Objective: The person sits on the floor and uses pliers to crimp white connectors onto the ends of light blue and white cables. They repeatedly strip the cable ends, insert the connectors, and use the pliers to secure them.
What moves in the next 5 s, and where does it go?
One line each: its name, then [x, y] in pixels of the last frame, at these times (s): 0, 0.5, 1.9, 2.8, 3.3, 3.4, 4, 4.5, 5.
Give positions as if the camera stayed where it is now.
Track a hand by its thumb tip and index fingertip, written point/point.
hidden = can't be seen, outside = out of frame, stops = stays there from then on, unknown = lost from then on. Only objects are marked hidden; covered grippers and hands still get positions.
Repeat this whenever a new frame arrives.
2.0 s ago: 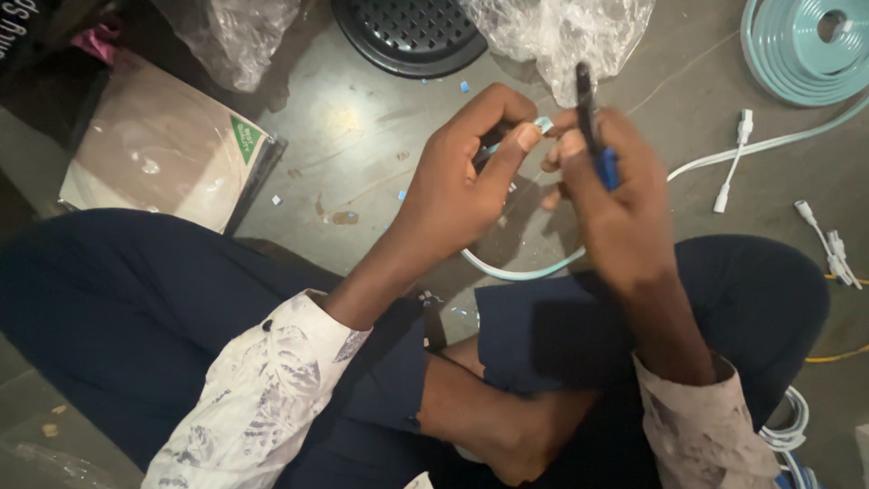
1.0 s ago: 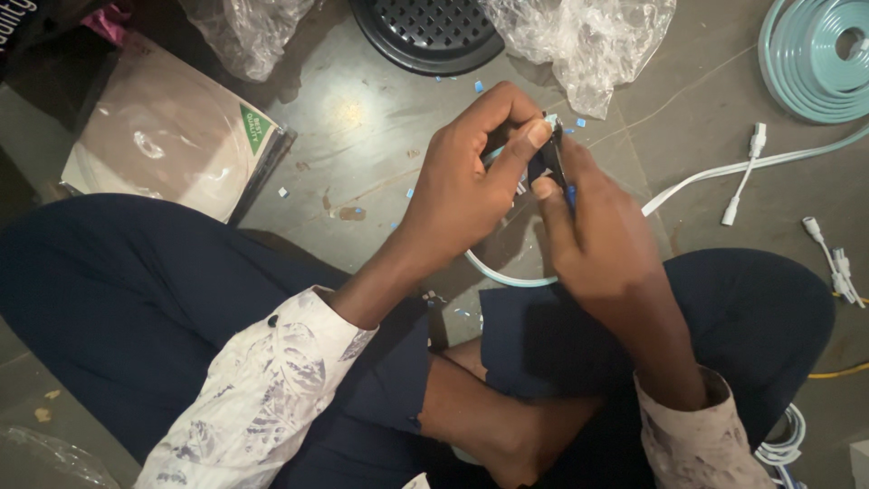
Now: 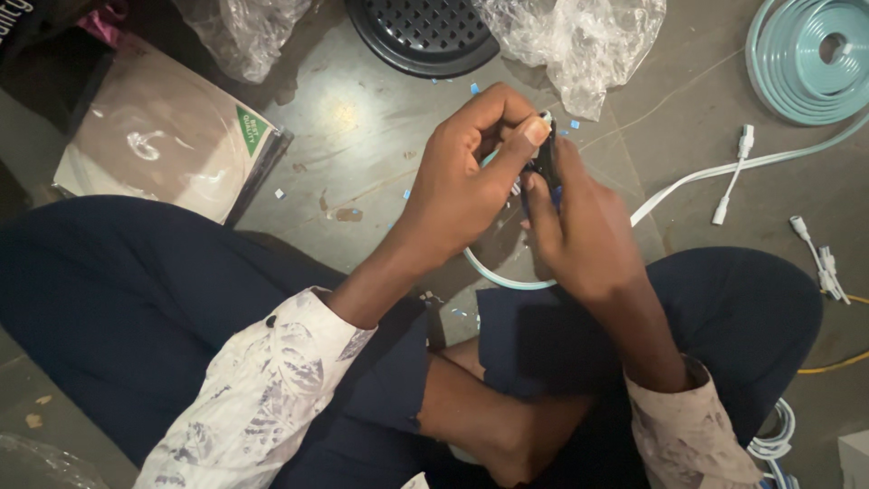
blue-handled cutting pliers: [543, 166] [565, 162] [556, 176] [536, 156] [529, 162] [536, 161] [541, 160] [560, 162] [597, 166]
light blue and white cable: [545, 120] [553, 126] [539, 123] [522, 127] [521, 127] [527, 127] [528, 132] [528, 124] [535, 144]
left hand: [544, 129]/[536, 142] [547, 132]/[542, 147] [544, 131]/[522, 129] [516, 129]/[519, 131] [514, 130]/[513, 128] [517, 132]/[515, 133] [518, 137]/[515, 135] [524, 126]/[522, 128] [550, 146]/[525, 128]
right hand: [533, 186]/[548, 140] [554, 181]/[561, 136] [545, 183]/[555, 152] [523, 179]/[533, 146] [526, 190]/[535, 148] [532, 198]/[544, 143] [545, 203]/[548, 128] [539, 165]/[560, 146] [574, 171]/[582, 146]

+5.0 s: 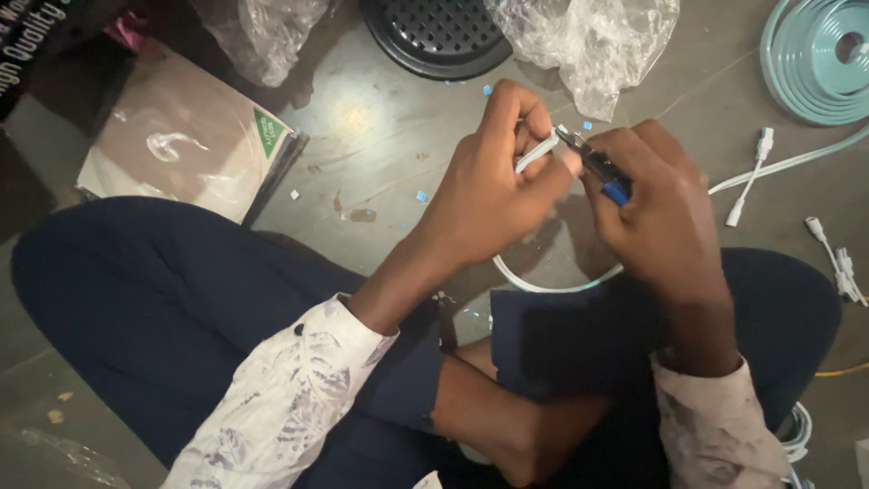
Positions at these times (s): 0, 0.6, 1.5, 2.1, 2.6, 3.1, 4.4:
blue-handled cutting pliers: [602, 170] [601, 174] [653, 126] [614, 141] [608, 136] [574, 148] [619, 113]
light blue and white cable: [540, 148] [538, 144] [530, 122] [507, 113] [510, 121] [535, 108] [552, 121]
left hand: [555, 151]/[530, 133] [568, 147]/[533, 150] [543, 133]/[555, 61] [524, 132]/[536, 125] [522, 138]/[536, 127] [537, 122]/[566, 146] [539, 132]/[552, 102]
right hand: [579, 174]/[587, 150] [570, 173]/[582, 162] [644, 113]/[617, 123] [593, 157]/[590, 135] [606, 163]/[592, 137] [563, 163]/[557, 119] [615, 141]/[624, 52]

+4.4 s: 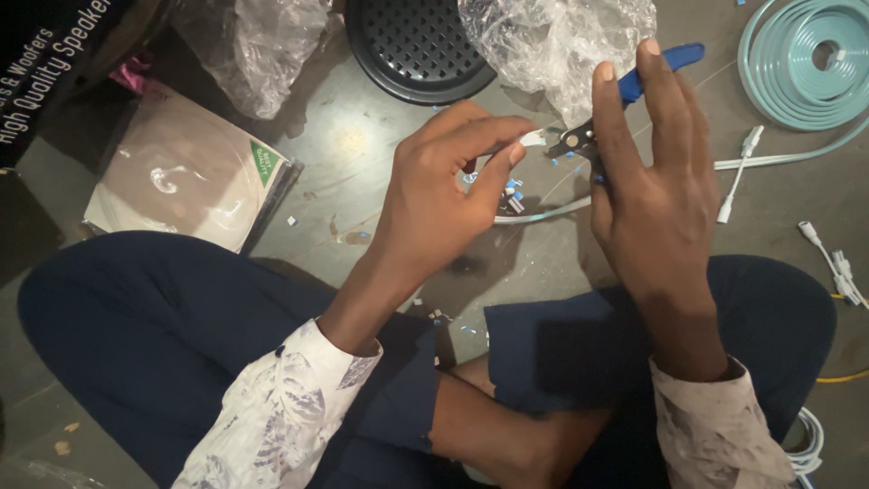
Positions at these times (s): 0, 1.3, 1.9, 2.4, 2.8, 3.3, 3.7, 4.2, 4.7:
blue-handled cutting pliers: [597, 129] [571, 154] [568, 189] [562, 193] [578, 201] [572, 193] [626, 134] [611, 136] [587, 142]
light blue and white cable: [530, 140] [517, 153] [522, 160] [524, 160] [524, 169] [527, 156] [534, 170] [534, 138] [544, 147]
left hand: [518, 151]/[528, 123] [511, 157]/[518, 143] [509, 158]/[525, 155] [519, 158]/[515, 156] [555, 185]/[519, 174] [543, 168]/[525, 174] [567, 162]/[521, 180] [520, 154]/[535, 119] [522, 164]/[535, 141]
right hand: [598, 155]/[594, 73] [573, 188]/[557, 140] [541, 189]/[570, 173] [536, 203]/[542, 224] [544, 209]/[548, 222] [541, 192]/[544, 218] [599, 118]/[594, 133] [591, 130]/[576, 132] [575, 138]/[558, 142]

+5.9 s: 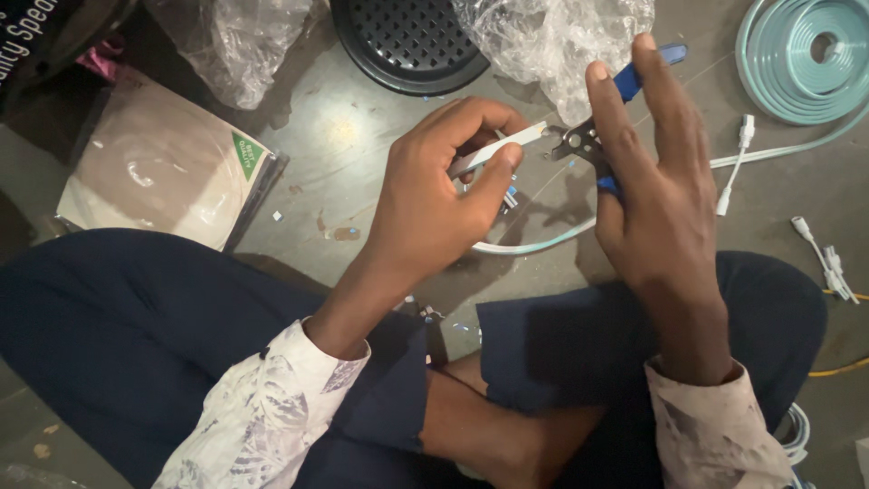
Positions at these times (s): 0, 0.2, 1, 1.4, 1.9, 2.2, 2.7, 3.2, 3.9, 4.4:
blue-handled cutting pliers: [597, 132] [599, 131] [598, 131] [596, 131] [595, 134] [595, 135] [587, 135] [583, 140] [567, 184] [557, 179]
light blue and white cable: [509, 144] [512, 147] [505, 157] [507, 156] [512, 158] [513, 157] [510, 160] [509, 162] [501, 162] [497, 157]
left hand: [514, 153]/[514, 131] [518, 155]/[519, 137] [515, 163]/[517, 150] [518, 167]/[524, 150] [517, 170]/[521, 156] [515, 170]/[523, 153] [518, 171]/[523, 158] [517, 174]/[523, 164] [511, 173]/[515, 164] [513, 167]/[497, 151]
right hand: [615, 181]/[596, 79] [617, 178]/[592, 76] [604, 171]/[573, 108] [608, 175]/[576, 106] [607, 175]/[578, 106] [609, 177]/[574, 113] [584, 166]/[561, 118] [587, 164]/[568, 134] [564, 179]/[572, 162] [548, 184]/[562, 166]

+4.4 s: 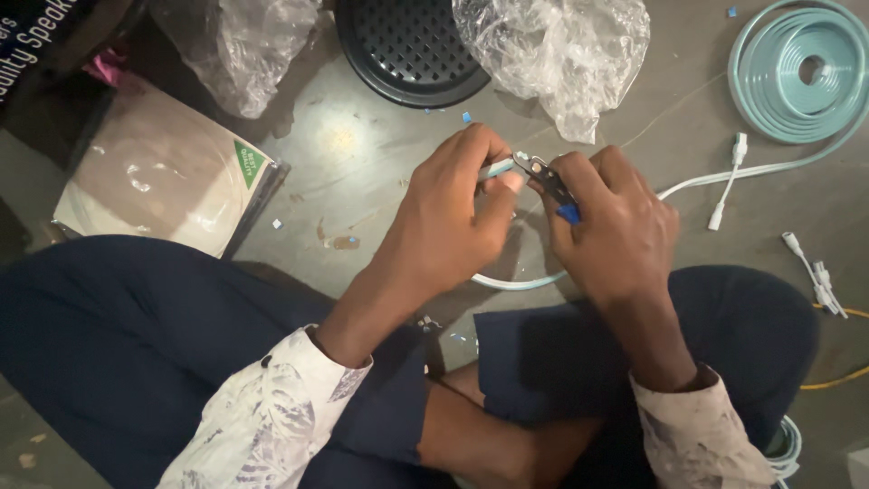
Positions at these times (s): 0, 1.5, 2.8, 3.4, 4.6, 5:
blue-handled cutting pliers: [555, 190] [662, 169] [563, 154] [571, 115] [530, 139] [530, 139]
light blue and white cable: [500, 167] [453, 144] [507, 136] [509, 137] [532, 167] [538, 172]
left hand: [515, 177]/[500, 161] [508, 153]/[439, 159] [499, 142]/[497, 138] [499, 144]/[500, 141] [520, 171]/[521, 160] [527, 173]/[524, 171]
right hand: [547, 194]/[561, 177] [697, 128]/[673, 152] [549, 168]/[552, 133] [563, 200]/[561, 112] [556, 165]/[542, 163] [560, 170]/[539, 172]

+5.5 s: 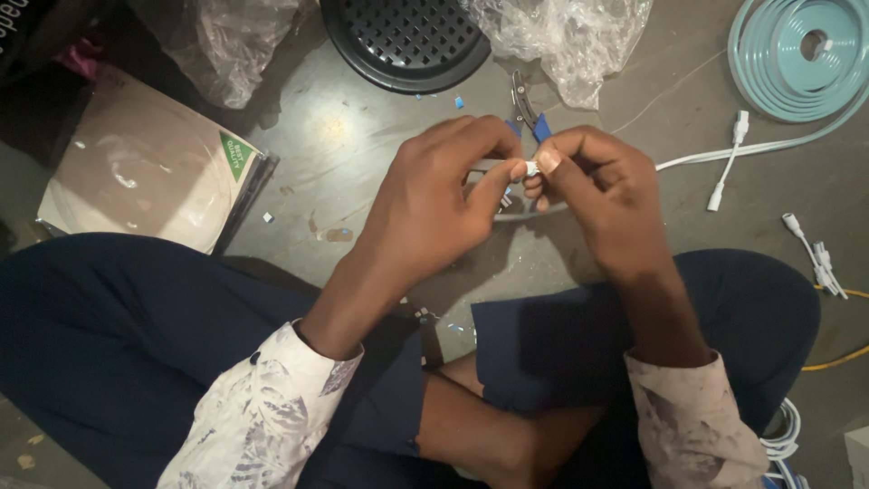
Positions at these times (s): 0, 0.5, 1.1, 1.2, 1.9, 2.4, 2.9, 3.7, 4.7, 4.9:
blue-handled cutting pliers: [527, 122] [527, 122] [519, 137] [515, 135] [518, 153] [500, 161] [505, 169] [506, 169] [535, 169] [539, 169]
light blue and white cable: [530, 168] [516, 160] [475, 138] [474, 138] [463, 124] [467, 120] [468, 125] [475, 132] [491, 135] [495, 135]
left hand: [515, 165]/[508, 149] [501, 155]/[451, 203] [468, 128]/[471, 150] [466, 129]/[467, 150] [458, 114]/[454, 127] [461, 113]/[456, 126] [467, 119]/[465, 126] [474, 125]/[467, 134] [506, 157]/[492, 134] [512, 147]/[489, 138]
right hand: [548, 154]/[534, 168] [536, 152]/[522, 158] [511, 149]/[539, 107] [508, 149]/[527, 110] [504, 159]/[509, 122] [501, 183]/[510, 111] [505, 185]/[505, 145] [506, 189]/[512, 139] [524, 173]/[528, 153] [523, 168]/[527, 158]

